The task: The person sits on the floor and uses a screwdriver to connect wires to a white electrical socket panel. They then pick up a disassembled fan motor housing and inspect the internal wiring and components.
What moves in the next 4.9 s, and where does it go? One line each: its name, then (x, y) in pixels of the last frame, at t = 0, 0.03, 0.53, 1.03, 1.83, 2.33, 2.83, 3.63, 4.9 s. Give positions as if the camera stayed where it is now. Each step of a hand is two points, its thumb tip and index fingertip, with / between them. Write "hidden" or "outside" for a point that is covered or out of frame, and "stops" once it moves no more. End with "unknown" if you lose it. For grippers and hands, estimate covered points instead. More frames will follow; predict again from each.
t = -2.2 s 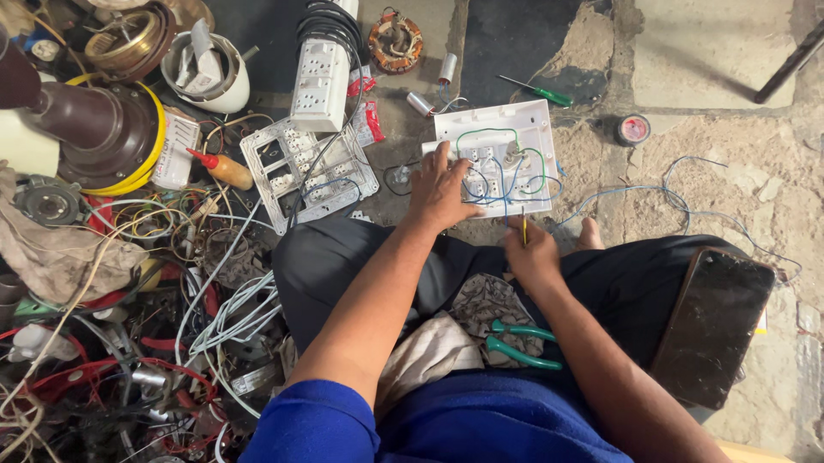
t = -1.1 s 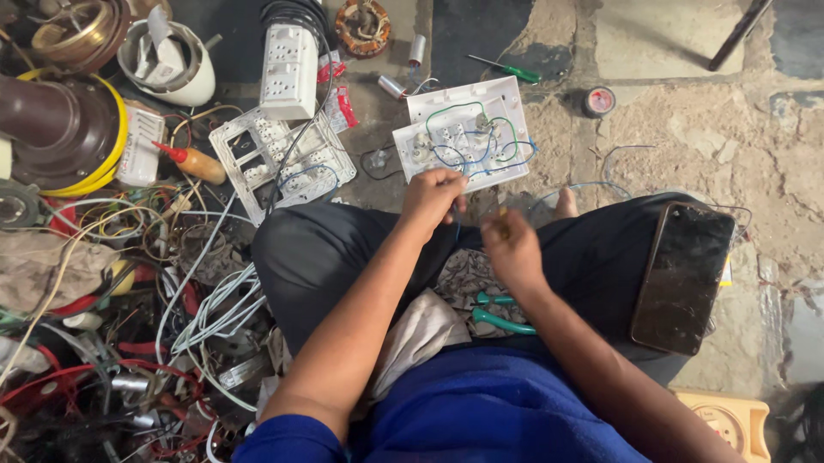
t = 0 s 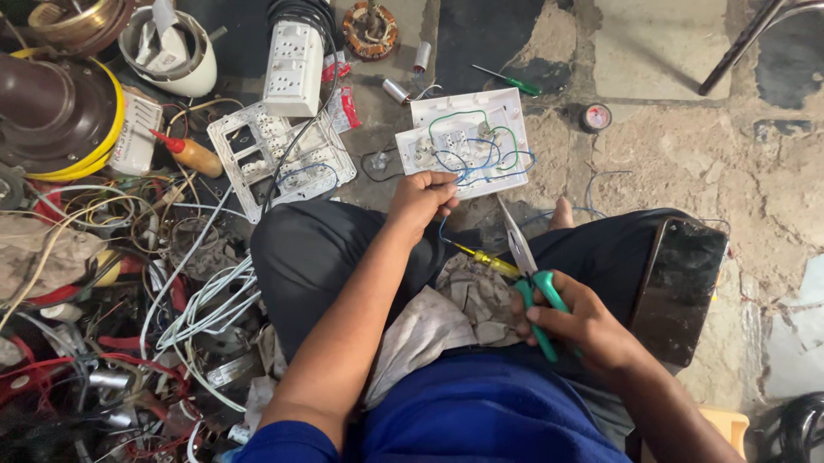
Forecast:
white socket panel with wiring: (461, 158) (461, 158) (461, 158) (461, 158) (461, 158) (461, 158) (464, 138) (467, 148) (469, 135)
green-handled pliers: (534, 283) (531, 283) (494, 215) (484, 199) (482, 248) (492, 280) (498, 271) (474, 276) (610, 251)
long blue wire: (445, 221) (445, 221) (454, 183) hidden hidden (531, 174) (531, 174) (531, 174) (553, 154)
left hand: (453, 186)/(457, 179) (454, 186)/(457, 179) (450, 181)/(452, 175) (457, 181)/(452, 178) (411, 161)/(409, 141) (470, 193)/(464, 159) (463, 165)/(454, 153) (475, 158)/(487, 148) (515, 150)/(523, 150)
right hand: (530, 314)/(521, 305) (528, 316)/(518, 303) (498, 255)/(483, 235) (491, 224)/(488, 206) (487, 288)/(480, 271) (469, 306)/(484, 300) (488, 288)/(486, 261) (475, 278)/(475, 269) (542, 173)/(539, 163)

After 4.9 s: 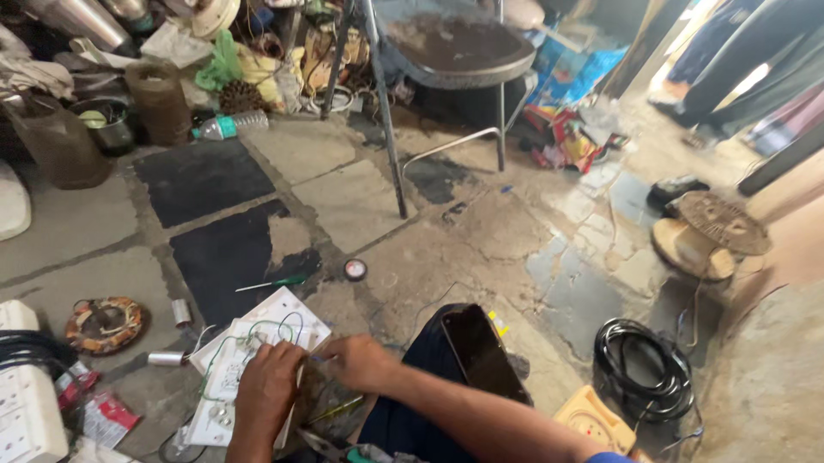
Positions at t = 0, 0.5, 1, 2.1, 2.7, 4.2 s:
white socket panel with wiring: (245, 382) (237, 385) (258, 399) (224, 361) (230, 404) (230, 404)
long blue wire: (315, 358) (392, 346) (392, 346) hidden hidden hidden
left hand: (295, 365)/(301, 360) (263, 391)/(268, 381) (253, 382)/(262, 373) (260, 370)/(264, 327) (203, 382)/(207, 336) (357, 277)/(343, 246)
right hand: (330, 365)/(324, 358) (600, 257)/(610, 232) (590, 309)/(605, 276) (599, 253)/(620, 229) (616, 293)/(629, 274) (509, 182)/(508, 179)

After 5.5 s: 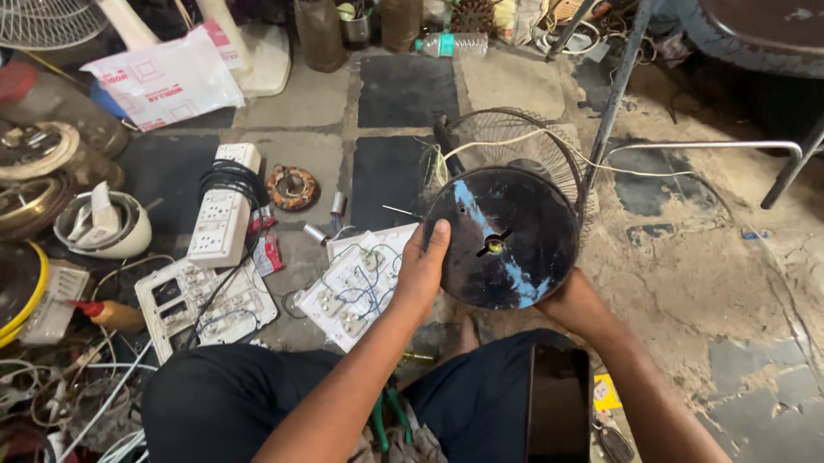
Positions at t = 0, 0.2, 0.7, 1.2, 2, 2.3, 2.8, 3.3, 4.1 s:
yellow tester screwdriver: (416, 356) (416, 356) (416, 356) (416, 356) (416, 356) (416, 356) (409, 339) (626, 397) (702, 367)
black table fan: (509, 193) (489, 206) (502, 235) (495, 227) (497, 235) (490, 238) (495, 240) (503, 238) (513, 214)
black base plate with blue streak: (500, 239) (503, 244) (517, 295) (512, 284) (524, 280) (531, 282) (535, 286) (530, 291) (527, 290)
left hand: (442, 223)/(452, 217) (443, 235)/(450, 230) (431, 270)/(460, 259) (430, 268)/(450, 251) (444, 266)/(462, 248) (484, 280)/(465, 246) (500, 307)/(476, 266) (502, 319)/(478, 282) (496, 325)/(473, 279)
right hand: (529, 295)/(526, 277) (556, 287)/(550, 268) (563, 316)/(595, 285) (540, 369)/(548, 340) (550, 322)/(552, 322) (464, 395)/(462, 386) (412, 357)/(407, 342) (636, 397)/(656, 395) (705, 345)/(714, 336)

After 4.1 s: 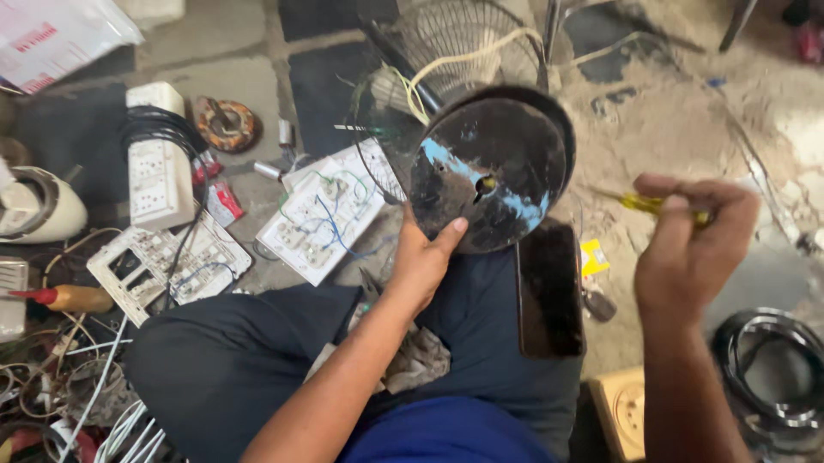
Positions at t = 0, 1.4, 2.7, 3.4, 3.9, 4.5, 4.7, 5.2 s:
yellow tester screwdriver: (657, 206) (532, 224) hidden hidden hidden hidden hidden hidden
black table fan: (466, 103) (454, 116) (455, 125) (466, 123) (469, 121) (461, 110) stops
black base plate with blue streak: (488, 180) (434, 238) (442, 274) stops
yellow-taped switch with wires: hidden hidden (417, 187) (399, 146) (390, 148) (414, 182) (415, 183) (333, 162)
left hand: (462, 222)/(434, 182) (431, 299)/(431, 285) (400, 152)/(394, 129) (345, 85)/(352, 81) (349, 97)/(358, 97) (402, 219)/(365, 196) (416, 213)/(389, 186) (284, 158)/(312, 148)
right hand: (659, 198)/(668, 187) (529, 125)/(507, 140) (525, 131)/(507, 145) (536, 136)/(523, 154) (535, 135)/(523, 151) (536, 125)/(520, 140) (535, 126)/(521, 143) (534, 128)/(529, 138)

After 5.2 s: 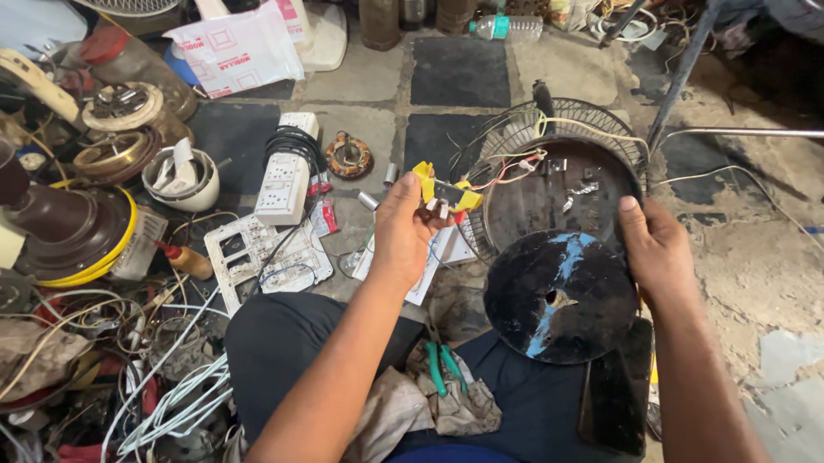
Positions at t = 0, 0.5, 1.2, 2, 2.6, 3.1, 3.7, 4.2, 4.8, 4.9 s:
yellow tester screwdriver: hidden (650, 227) (708, 214) (683, 243) hidden hidden (600, 278) (505, 259) (499, 259) hidden
black table fan: (556, 177) (547, 176) (579, 182) (564, 191) (537, 190) (536, 202) (532, 207) (518, 202) (521, 209) (526, 205)
yellow-taped switch with wires: (445, 192) (449, 199) (480, 209) (467, 258) (417, 261) (412, 272) (421, 301) (436, 313) (467, 316) (459, 302)
left hand: (410, 179)/(432, 177) (409, 179)/(432, 197) (470, 226)/(465, 206) (463, 275)/(450, 265) (413, 277)/(397, 270) (411, 288)/(394, 279) (411, 311)/(399, 299) (426, 332)/(414, 318) (459, 343)/(451, 320) (458, 313)/(451, 301)
right hand: (627, 203)/(618, 211) (617, 210)/(640, 183) (669, 203)/(687, 189) (645, 231)/(669, 202) (575, 239)/(593, 212) (595, 247)/(607, 226) (577, 260)/(587, 234) (474, 245)/(489, 232) (470, 253)/(473, 248) (489, 236)/(491, 230)

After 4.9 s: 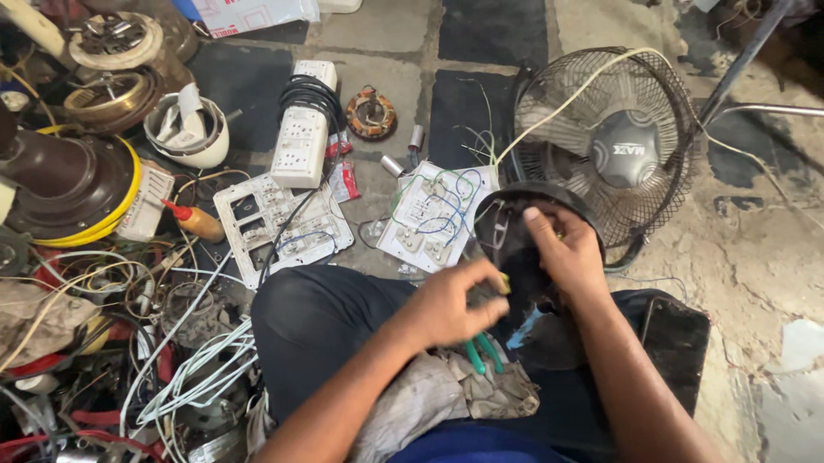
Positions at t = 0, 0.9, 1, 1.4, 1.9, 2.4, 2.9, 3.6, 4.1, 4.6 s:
yellow tester screwdriver: hidden hidden hidden hidden hidden hidden (668, 227) (723, 187) outside (690, 399)
black table fan: (573, 184) (614, 169) (610, 171) (602, 180) (589, 184) (583, 176) (602, 178) (627, 164) (638, 179) (646, 153)
yellow-taped switch with wires: (500, 283) (519, 258) (521, 256) (530, 245) stops
black smartphone: (672, 358) (672, 358) (672, 358) (672, 358) (672, 358) (672, 358) (672, 358) (672, 358) (641, 380) (593, 437)
left hand: (499, 294)/(491, 281) (593, 148)/(565, 156) (597, 148)/(563, 160) (548, 140)/(542, 153) (556, 166)/(541, 173) (546, 149)/(545, 163) (514, 208)/(506, 196) (544, 150)/(539, 150) (550, 157)/(545, 157) (559, 154)/(560, 151)
right hand: (530, 214)/(530, 208) (658, 187)/(677, 180) (666, 190)/(681, 185) (649, 200)/(661, 187) (642, 205)/(650, 196) (635, 204)/(644, 190) (634, 198)/(645, 190) (732, 198)/(728, 197) (654, 401)/(668, 408) (643, 385)/(650, 369)

